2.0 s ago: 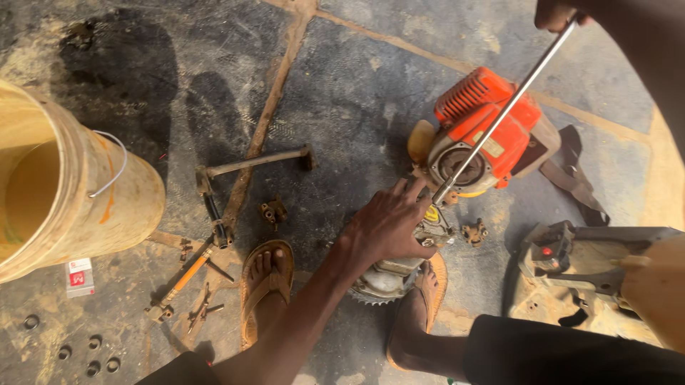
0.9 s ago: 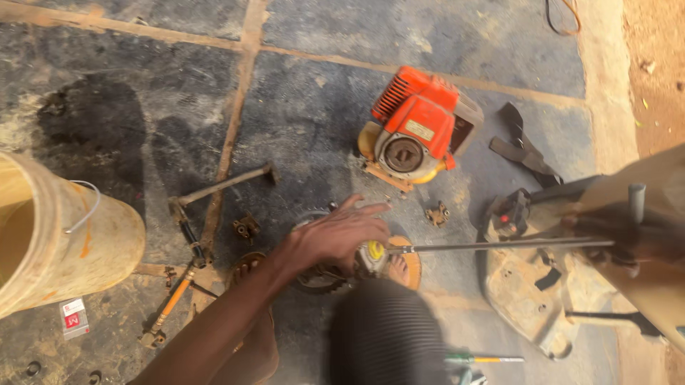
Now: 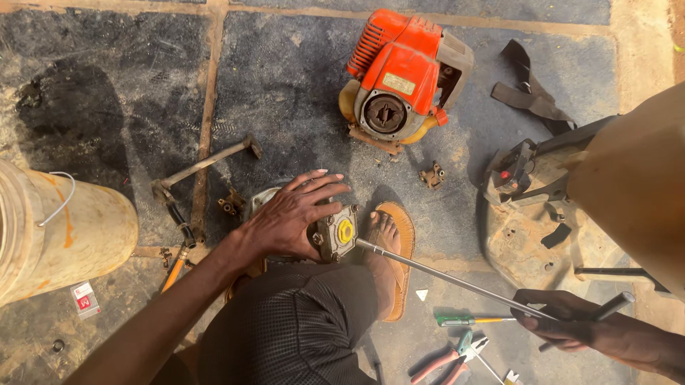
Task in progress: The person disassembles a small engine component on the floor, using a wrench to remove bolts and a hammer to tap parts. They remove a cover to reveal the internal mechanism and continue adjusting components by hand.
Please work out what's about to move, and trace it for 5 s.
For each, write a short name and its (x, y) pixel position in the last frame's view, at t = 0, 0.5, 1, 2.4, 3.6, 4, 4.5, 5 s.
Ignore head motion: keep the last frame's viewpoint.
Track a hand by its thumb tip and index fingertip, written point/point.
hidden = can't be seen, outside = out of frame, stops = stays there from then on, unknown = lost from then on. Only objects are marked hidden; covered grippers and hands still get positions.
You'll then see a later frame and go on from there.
steel T-handle socket wrench: (476, 290) (473, 286) (474, 301) (459, 324) (476, 301) (491, 254) (486, 204) (456, 177)
square gearbox cover with yellow cap: (342, 232) (343, 234) (341, 235) (334, 241) (328, 241) (325, 232) (324, 217) (322, 206)
left hand: (328, 270)/(339, 211) (325, 269)/(339, 208) (323, 272)/(339, 208) (307, 282)/(336, 219) (307, 276)/(327, 212) (308, 264)/(322, 205) (313, 264)/(316, 190) (324, 249)/(308, 178)
right hand: (533, 305)/(520, 301) (535, 310)/(534, 320) (535, 344)/(520, 319) (535, 376)/(511, 353) (582, 327)/(567, 294) (566, 272)/(609, 216) (600, 152)/(561, 152) (558, 126)/(521, 121)

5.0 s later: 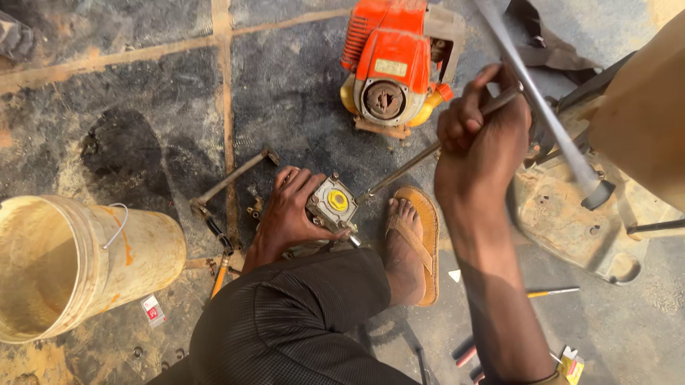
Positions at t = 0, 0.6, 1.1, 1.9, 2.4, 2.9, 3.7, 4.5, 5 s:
steel T-handle socket wrench: (433, 149) (423, 144) (429, 140) (427, 122) (420, 105) (414, 88) (412, 97) (397, 88) (380, 100)
metal gearbox housing with sprocket: (316, 214) (317, 213) (317, 216) (323, 219) (326, 220) stops
right hand: (527, 75)/(486, 79) (509, 48)/(466, 111) (520, 84)/(483, 66) (549, 60)/(513, 50) (522, 44)/(501, 17) outside/(459, 4) (469, 35)/(460, 37) (474, 11)/(432, 36) (454, 51)/(399, 46)

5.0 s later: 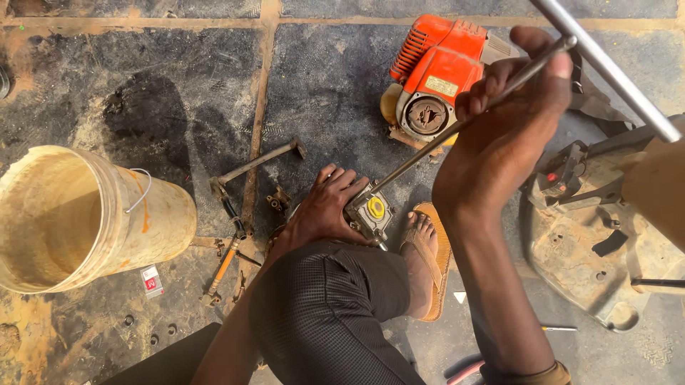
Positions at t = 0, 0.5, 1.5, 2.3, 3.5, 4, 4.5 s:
steel T-handle socket wrench: (471, 115) (455, 152) hidden hidden hidden hidden hidden
metal gearbox housing with sprocket: (356, 221) (358, 221) (348, 210) stops
square gearbox cover with yellow cap: (374, 210) (374, 211) (351, 192) (346, 192) (343, 189) stops
left hand: (367, 253)/(362, 179) (366, 255)/(362, 181) (381, 214)/(333, 178) (375, 211)/(314, 182) stops
right hand: (568, 85)/(504, 68) (571, 54)/(497, 105) outside/(274, 106) (235, 66)/(256, 150) (176, 175)/(199, 110) (281, 55)/(251, 128) (262, 48)/(209, 126)

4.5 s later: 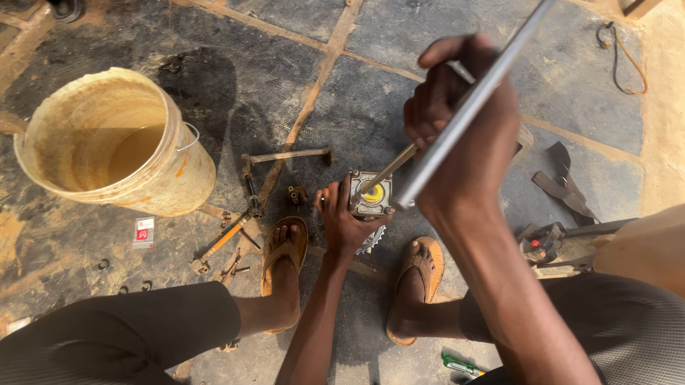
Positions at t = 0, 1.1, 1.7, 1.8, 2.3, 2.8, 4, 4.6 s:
steel T-handle socket wrench: (412, 150) (456, 265) (438, 270) stops
small cover bolt: hidden (388, 214) (388, 214) (388, 214) (388, 213) (388, 212) (390, 213) (408, 163)
right hand: (496, 35)/(430, 68) (457, 225)/(449, 229) (415, 197)/(412, 196) (416, 196)/(410, 192) (390, 213)/(377, 202) (388, 219)/(386, 209) (390, 215)/(394, 208) (406, 163)/(408, 167)

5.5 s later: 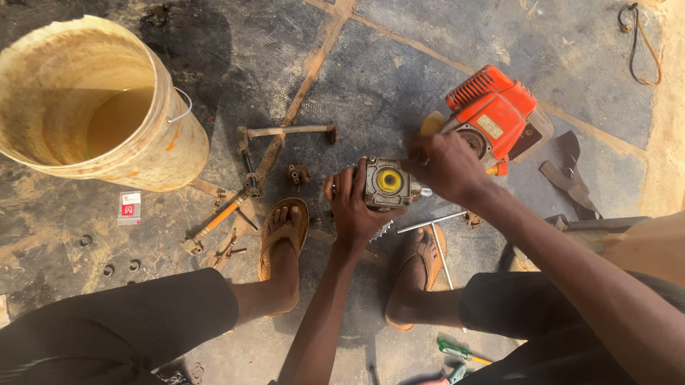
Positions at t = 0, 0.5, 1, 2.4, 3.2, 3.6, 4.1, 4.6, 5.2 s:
small cover bolt: (408, 161) (405, 157) (410, 147) hidden hidden hidden hidden hidden hidden
small cover bolt: (371, 160) (371, 160) (371, 160) (367, 160) (370, 159) (374, 141) hidden hidden hidden
small cover bolt: (368, 198) (368, 198) (368, 198) (368, 198) (368, 198) (368, 198) (369, 198) (369, 192) (381, 152)
right hand: (408, 160)/(409, 160) (411, 159)/(407, 155) (418, 149)/(412, 142) (373, 165)/(371, 155) (374, 154)/(376, 152) (385, 152)/(381, 160) (371, 204)/(372, 193) (381, 185)/(381, 183) (385, 161)/(377, 152)

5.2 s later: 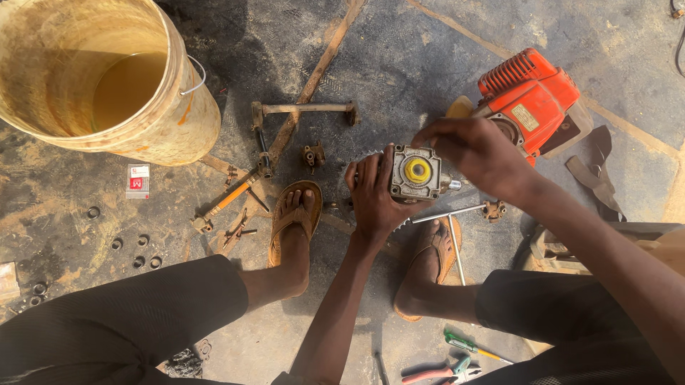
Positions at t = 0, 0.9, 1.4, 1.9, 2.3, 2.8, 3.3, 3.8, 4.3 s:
square gearbox cover with yellow cap: (416, 172) (417, 172) (432, 153) (455, 147) (486, 133) (494, 132) (490, 133) (476, 133) (444, 137)
right hand: (419, 153)/(409, 141) (415, 208)/(421, 151) (432, 189)/(436, 138) (473, 163)/(463, 128) (529, 133)/(482, 120) (539, 130)/(485, 117) (534, 130)/(483, 123) (505, 138)/(480, 121) (442, 160)/(453, 133)

